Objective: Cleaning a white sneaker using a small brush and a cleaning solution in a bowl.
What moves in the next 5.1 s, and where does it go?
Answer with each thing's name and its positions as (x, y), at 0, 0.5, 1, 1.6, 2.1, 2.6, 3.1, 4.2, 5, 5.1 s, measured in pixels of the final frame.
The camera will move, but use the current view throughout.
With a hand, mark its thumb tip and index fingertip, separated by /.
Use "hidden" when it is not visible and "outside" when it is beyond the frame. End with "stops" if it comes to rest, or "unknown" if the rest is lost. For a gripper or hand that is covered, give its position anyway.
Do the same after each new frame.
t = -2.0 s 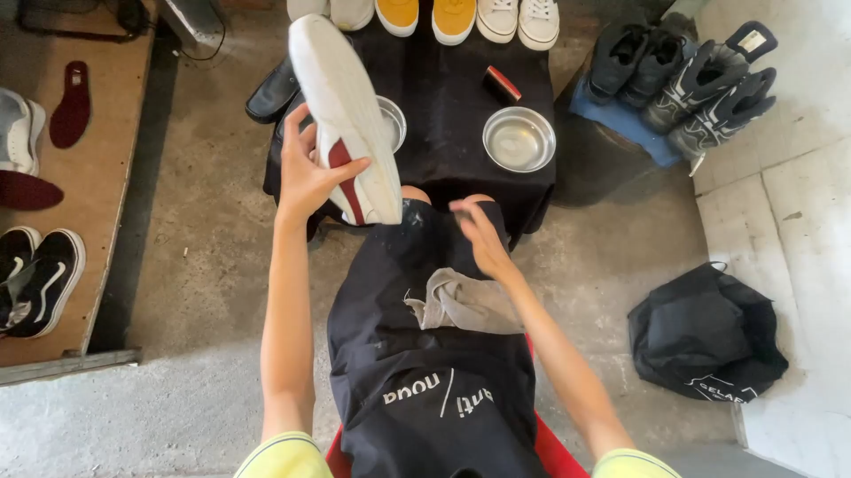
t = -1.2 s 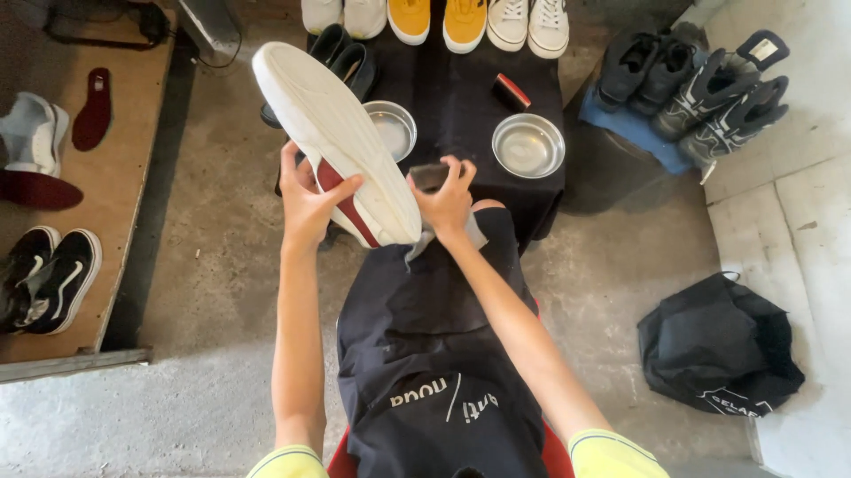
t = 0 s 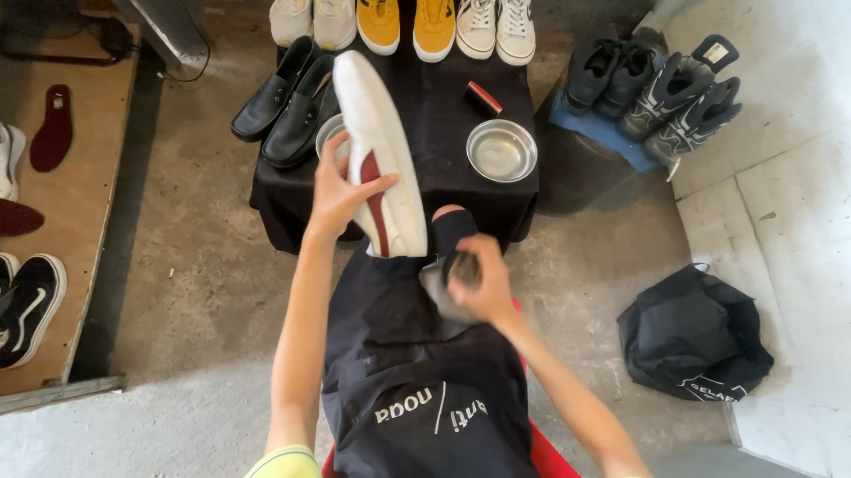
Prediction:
white sneaker with red stripe: (382, 157) (451, 214) (440, 207) (444, 205) (445, 206) (451, 206) (457, 206) stops
dark brown scrubbing brush: (464, 271) (529, 212) (511, 146) (496, 149) (506, 150) (514, 140) (513, 152) (482, 172) (480, 185) (471, 231)
grey cloth: (449, 292) (467, 314) stops
left hand: (396, 182)/(347, 134) (467, 216)/(435, 185) (457, 199)/(424, 183) (451, 204)/(422, 195) (448, 211)/(421, 206) (449, 205)/(424, 199) (456, 207)/(433, 197) (458, 211)/(447, 187) (454, 206)/(444, 179) (453, 206)/(441, 180)
right hand: (449, 282)/(461, 247) (517, 215)/(534, 188) (487, 150)/(529, 126) (476, 165)/(513, 128) (490, 163)/(521, 128) (495, 137)/(529, 135) (490, 161)/(529, 135) (468, 202)/(472, 147) (471, 219)/(475, 154) (474, 268)/(457, 201)

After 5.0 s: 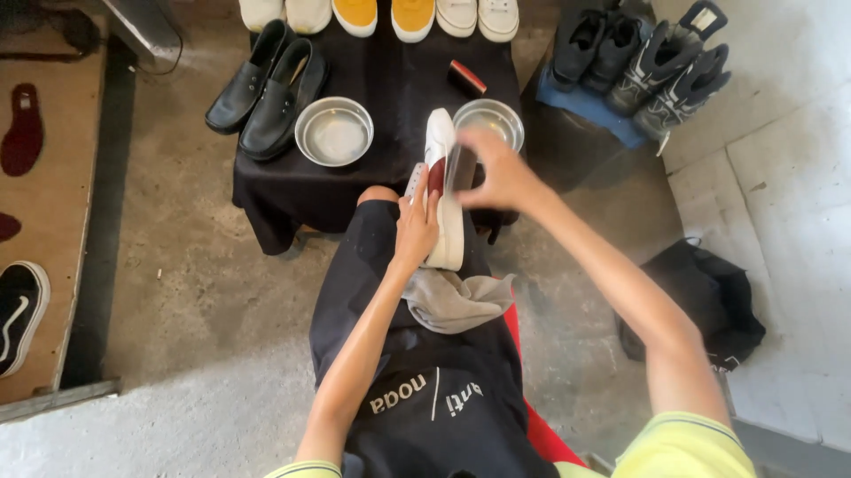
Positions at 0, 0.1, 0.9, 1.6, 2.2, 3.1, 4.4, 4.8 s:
dark brown scrubbing brush: (463, 169) (456, 217) (458, 197) (459, 188) (473, 143) (471, 160) (467, 210) (466, 179)
left hand: (437, 192)/(426, 165) (436, 192)/(423, 165) (442, 197)/(434, 170) (442, 192)/(440, 164) (442, 201)/(442, 172) (440, 198)/(442, 167) (435, 198)/(438, 168) (435, 196)/(434, 164)
right hand: (456, 204)/(456, 137) (460, 254)/(441, 187) (457, 233)/(443, 169) (458, 226)/(447, 161) (457, 174)/(472, 110) (444, 168)/(490, 135) (442, 227)/(477, 189) (438, 183)/(474, 152)

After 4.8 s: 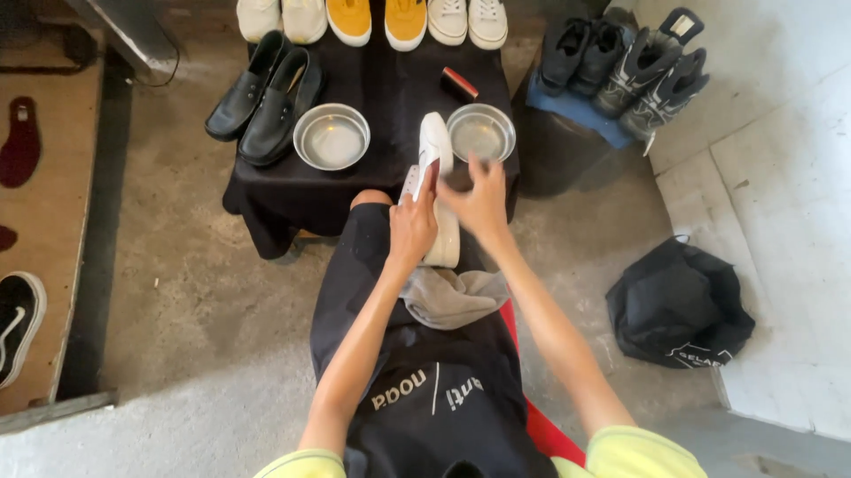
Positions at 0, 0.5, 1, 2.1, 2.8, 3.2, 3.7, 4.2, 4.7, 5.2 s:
dark brown scrubbing brush: (461, 178) (460, 149) (460, 138) (458, 185) (458, 222) (453, 129) (462, 111) (456, 117) (465, 168) (464, 176)
left hand: (431, 194)/(430, 164) (433, 195)/(434, 165) (435, 198)/(437, 169) (436, 197)/(434, 167) (433, 198)/(432, 169) (438, 202)/(436, 172) (442, 201)/(432, 174) (438, 203)/(428, 178) (442, 200)/(426, 177) (446, 156)/(411, 134)
right hand: (434, 182)/(469, 152) (434, 155)/(472, 123) (436, 154)/(468, 111) (447, 219)/(452, 154) (453, 257)/(450, 196) (436, 154)/(451, 96) (436, 123)/(464, 91) (432, 127)/(460, 98) (441, 179)/(467, 149) (440, 188)/(465, 155)

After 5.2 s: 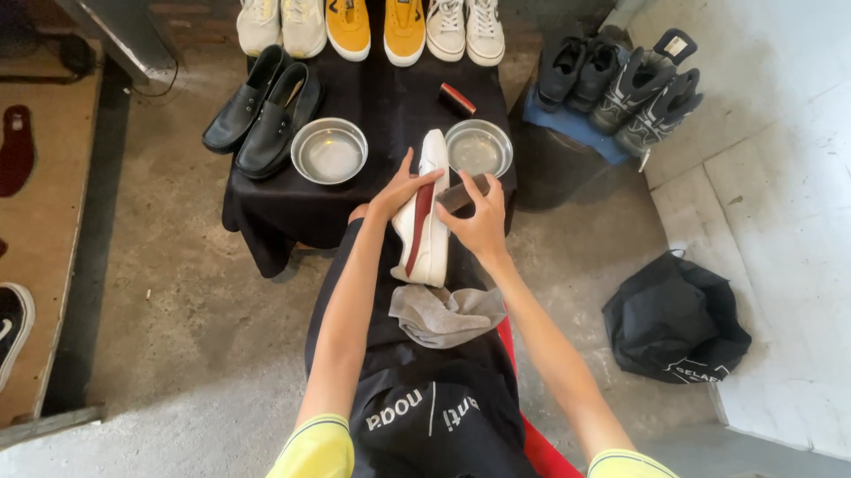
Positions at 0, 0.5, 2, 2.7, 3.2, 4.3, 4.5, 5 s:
white sneaker with red stripe: (425, 212) (437, 188) (457, 188) stops
dark brown scrubbing brush: (461, 194) (493, 176) (497, 164) (487, 201) (494, 154) (488, 172) (485, 209) (489, 169)
left hand: (443, 174)/(409, 150) (471, 186)/(448, 105) (491, 202)/(466, 113) (476, 195)/(469, 108) (478, 204)/(473, 108) (479, 207)/(475, 114) stops
right hand: (437, 205)/(462, 173) (469, 211)/(494, 148) (485, 197)/(480, 129) (483, 227)/(458, 183) (477, 188)/(484, 116) (477, 209)/(475, 140) (483, 242)/(460, 194) (461, 189)/(506, 133)

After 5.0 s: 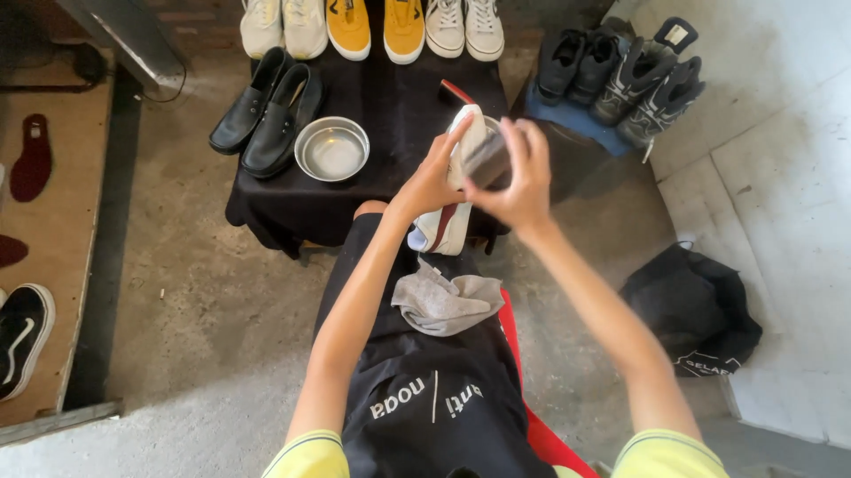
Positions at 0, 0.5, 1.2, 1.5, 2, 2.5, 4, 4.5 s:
white sneaker with red stripe: (453, 181) (450, 178) (449, 180) (449, 177) (455, 197) (460, 198) (445, 174) (446, 181)
dark brown scrubbing brush: (487, 159) (483, 160) (485, 174) (480, 191) (474, 139) (481, 129) (476, 145) (481, 138)
left hand: (474, 199)/(472, 111) (471, 195)/(460, 108) (469, 198)/(462, 110) (464, 195)/(457, 113) (475, 214)/(460, 123) (473, 222)/(458, 139) (475, 200)/(442, 132) (476, 211)/(444, 142)
right hand: (460, 180)/(502, 124) (455, 163)/(507, 126) (459, 176)/(510, 145) (451, 195)/(498, 160) (456, 177)/(461, 102) (477, 156)/(457, 106) (459, 159)/(482, 131) (462, 146)/(495, 125)

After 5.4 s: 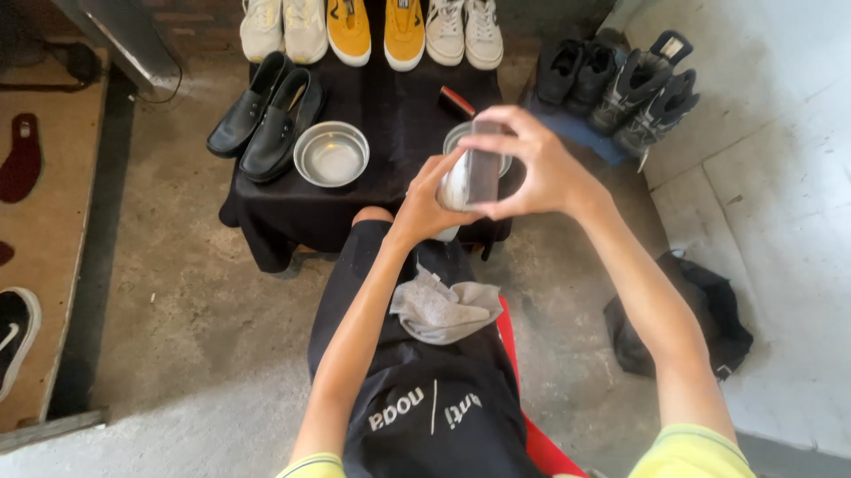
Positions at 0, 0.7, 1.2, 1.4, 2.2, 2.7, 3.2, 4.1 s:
white sneaker with red stripe: (455, 194) (458, 190) (460, 193) (461, 192) (454, 185) (458, 182) (455, 182) (462, 173)
dark brown scrubbing brush: (484, 166) (483, 167) (488, 132) (487, 128) (485, 140) (493, 126) (494, 137) (492, 172)
left hand: (480, 215)/(465, 146) (488, 217)/(465, 152) (493, 214)/(468, 138) (492, 213)/(469, 138) (488, 207)/(462, 129) (488, 201)/(460, 123) (483, 195)/(460, 122) (480, 191)/(462, 119)
right hand: (479, 209)/(462, 145) (485, 206)/(464, 144) (480, 181)/(476, 108) (473, 172)/(480, 98) (458, 177)/(479, 116) (460, 143)/(494, 101) (459, 151)/(497, 114) (459, 185)/(496, 153)

